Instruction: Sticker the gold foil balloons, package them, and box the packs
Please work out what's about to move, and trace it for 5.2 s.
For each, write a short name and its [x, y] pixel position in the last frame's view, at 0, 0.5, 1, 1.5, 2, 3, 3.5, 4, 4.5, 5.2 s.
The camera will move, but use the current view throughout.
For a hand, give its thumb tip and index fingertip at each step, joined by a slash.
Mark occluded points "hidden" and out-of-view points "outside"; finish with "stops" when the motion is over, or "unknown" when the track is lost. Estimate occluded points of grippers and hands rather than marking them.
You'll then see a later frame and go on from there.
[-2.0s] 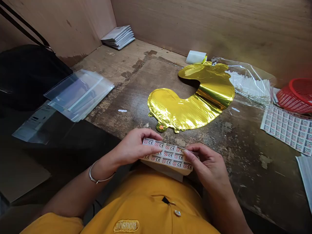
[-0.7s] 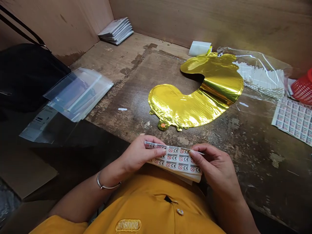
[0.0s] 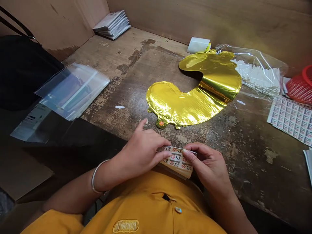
CE sticker sheet: [175, 161] [166, 167] [165, 168] [163, 169] [163, 167] [167, 151] [166, 151] [166, 151] [163, 153] [163, 154]
left hand: [171, 153]/[170, 146] [174, 152]/[175, 154] [175, 152]/[176, 156] [175, 152]/[172, 157] [174, 150]/[172, 155] [163, 135]/[163, 137] [162, 135]/[165, 136] [162, 134]/[165, 135] [157, 137]/[157, 139] [160, 135]/[160, 137]
right hand: [183, 151]/[182, 154] [185, 151]/[180, 149] [184, 153]/[179, 149] [185, 158]/[179, 153] [184, 154]/[181, 152] [169, 114]/[169, 117] [166, 115]/[167, 118] [175, 107]/[176, 106] [166, 123]/[159, 121] [168, 106]/[173, 116]

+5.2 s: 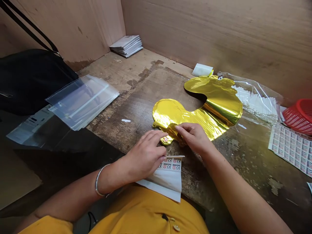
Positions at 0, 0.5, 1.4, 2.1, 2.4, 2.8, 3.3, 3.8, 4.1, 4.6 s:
CE sticker sheet: [167, 176] [165, 174] [168, 176] [169, 181] [168, 183] [167, 182] [166, 182] [166, 183] [172, 180] [170, 175]
gold foil balloon: [190, 121] [192, 120] [220, 97] stops
left hand: [165, 155]/[164, 156] [170, 150]/[168, 151] [176, 154]/[176, 156] [177, 168]/[175, 170] [177, 169]/[175, 171] [177, 170]/[175, 172] [175, 169]/[173, 170] [175, 171]/[173, 169] [166, 160]/[164, 162] [164, 158]/[164, 158]
right hand: [174, 126]/[178, 135] [180, 137]/[178, 130] [190, 150]/[189, 138] [188, 164]/[185, 158] [184, 166]/[180, 164] [183, 170]/[178, 166] [181, 165]/[178, 159] [182, 167]/[179, 168] [193, 140]/[193, 140] [173, 132]/[173, 134]

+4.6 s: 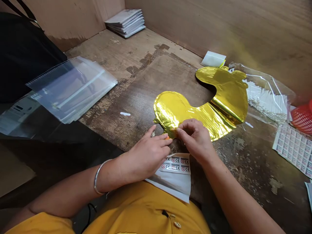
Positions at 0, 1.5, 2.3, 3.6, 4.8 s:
CE sticker sheet: [174, 175] [171, 177] [165, 178] [172, 179] [172, 173]
gold foil balloon: [194, 116] [194, 116] [194, 116] [197, 115] [229, 90]
left hand: [167, 157]/[167, 157] [163, 161]/[162, 162] [159, 159]/[157, 159] [168, 156]/[165, 155] [167, 154]/[166, 155]
right hand: [178, 129]/[178, 131] [173, 143]/[165, 136] [168, 135]/[164, 136] [180, 116]/[185, 129] [244, 80]/[242, 85]

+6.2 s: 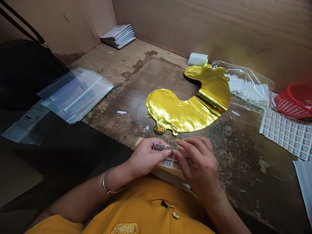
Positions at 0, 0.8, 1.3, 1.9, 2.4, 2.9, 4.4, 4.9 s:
left hand: [173, 152]/[170, 152] [170, 144]/[165, 154] [169, 142]/[168, 154] [170, 144]/[168, 152] [170, 149]/[169, 153] [171, 150]/[168, 155] [159, 142]/[161, 143] [158, 142]/[161, 143]
right hand: [178, 149]/[176, 143] [174, 153]/[169, 151] [175, 152]/[170, 146] [173, 149]/[172, 141] [174, 150]/[173, 143] [175, 152]/[172, 150] [166, 122]/[166, 124] [164, 122]/[168, 125]

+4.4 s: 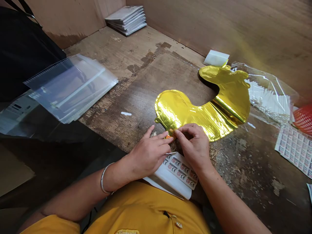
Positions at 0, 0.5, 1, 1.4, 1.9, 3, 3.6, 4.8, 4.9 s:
CE sticker sheet: [174, 175] [173, 176] [172, 177] [174, 179] [174, 176] [175, 176] [175, 174] [179, 189] [179, 188]
gold foil balloon: [195, 117] [195, 117] [195, 117] [195, 117] [194, 116] [186, 116] [233, 86] [235, 93] [235, 93]
left hand: [167, 154]/[169, 155] [167, 154]/[169, 155] [166, 154]/[168, 155] [165, 157]/[168, 160] [166, 153]/[168, 154] [173, 150]/[172, 150] [170, 150]/[172, 151] [181, 165]/[175, 170] [180, 164]/[174, 171]
right hand: [177, 130]/[176, 132] [174, 129]/[178, 133] [178, 141]/[171, 134] [176, 141]/[169, 133] [179, 128]/[180, 134] [189, 125]/[191, 120] [260, 69]/[257, 77] [186, 165]/[182, 159] [185, 163]/[181, 160]

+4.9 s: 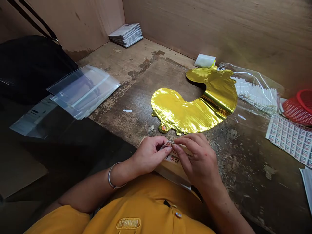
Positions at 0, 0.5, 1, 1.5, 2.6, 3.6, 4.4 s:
CE sticker sheet: [172, 165] [169, 161] [170, 161] [168, 161] [167, 162] [168, 161] [168, 158]
left hand: [173, 147]/[168, 154] [173, 147]/[165, 154] [173, 146]/[167, 151] [173, 147]/[167, 152] [171, 143]/[168, 153] [164, 142]/[167, 142] [160, 141]/[163, 139]
right hand: [176, 144]/[173, 143] [173, 145]/[172, 145] [175, 144]/[175, 141] [174, 146]/[171, 143] [174, 143]/[171, 142] [181, 124]/[182, 126] [171, 121]/[172, 124]

